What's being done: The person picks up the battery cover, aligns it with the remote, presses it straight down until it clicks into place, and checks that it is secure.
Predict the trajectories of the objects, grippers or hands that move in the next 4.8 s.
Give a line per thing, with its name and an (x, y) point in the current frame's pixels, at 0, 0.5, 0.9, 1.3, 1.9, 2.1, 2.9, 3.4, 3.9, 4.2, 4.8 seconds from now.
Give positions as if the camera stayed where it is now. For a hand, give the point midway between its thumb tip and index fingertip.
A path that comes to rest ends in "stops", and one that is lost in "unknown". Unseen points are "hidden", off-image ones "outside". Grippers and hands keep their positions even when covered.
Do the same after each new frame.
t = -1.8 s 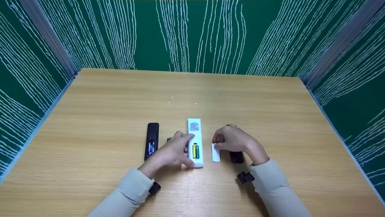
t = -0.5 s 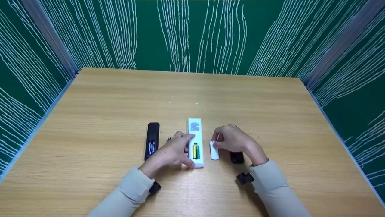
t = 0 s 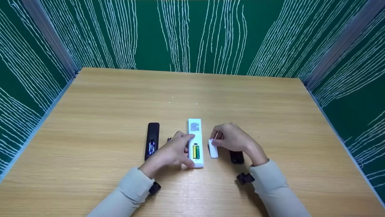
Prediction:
white battery cover: (213, 149) (212, 147) (211, 144) (209, 142) (203, 143) (200, 144) (196, 149) stops
right hand: (220, 141) (219, 139) (219, 136) (217, 134) (211, 134) (209, 135) (206, 140) stops

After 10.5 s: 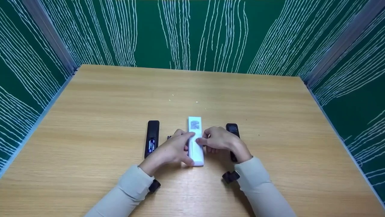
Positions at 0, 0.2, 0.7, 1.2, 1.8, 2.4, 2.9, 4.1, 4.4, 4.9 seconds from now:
right hand: (208, 143) (208, 143) (208, 143) (208, 143) (208, 143) (208, 143) (209, 144) (210, 149) stops

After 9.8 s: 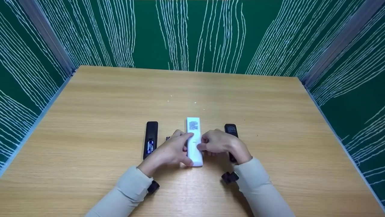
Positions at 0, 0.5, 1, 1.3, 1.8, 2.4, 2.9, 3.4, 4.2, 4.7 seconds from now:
left hand: (201, 147) (200, 147) (200, 146) (198, 143) (195, 132) (184, 124) (164, 125) (159, 131) (157, 136) (157, 140)
right hand: (208, 148) (208, 147) (208, 146) (209, 145) (210, 137) (207, 127) (197, 123) (184, 123) (176, 124) (175, 125)

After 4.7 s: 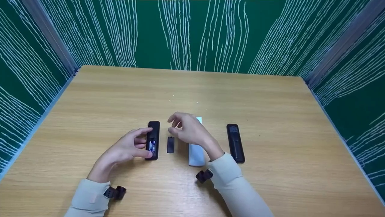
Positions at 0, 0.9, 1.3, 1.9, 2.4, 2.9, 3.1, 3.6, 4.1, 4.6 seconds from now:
black battery cover: (170, 145) (170, 145) (170, 145) (170, 145) (170, 145) (170, 145) (170, 145) (169, 143) (167, 139) (163, 138)
right hand: (177, 125) (177, 130) (177, 131) (177, 136) (178, 138) (178, 138) (178, 138) (177, 135) (177, 131) (173, 129)

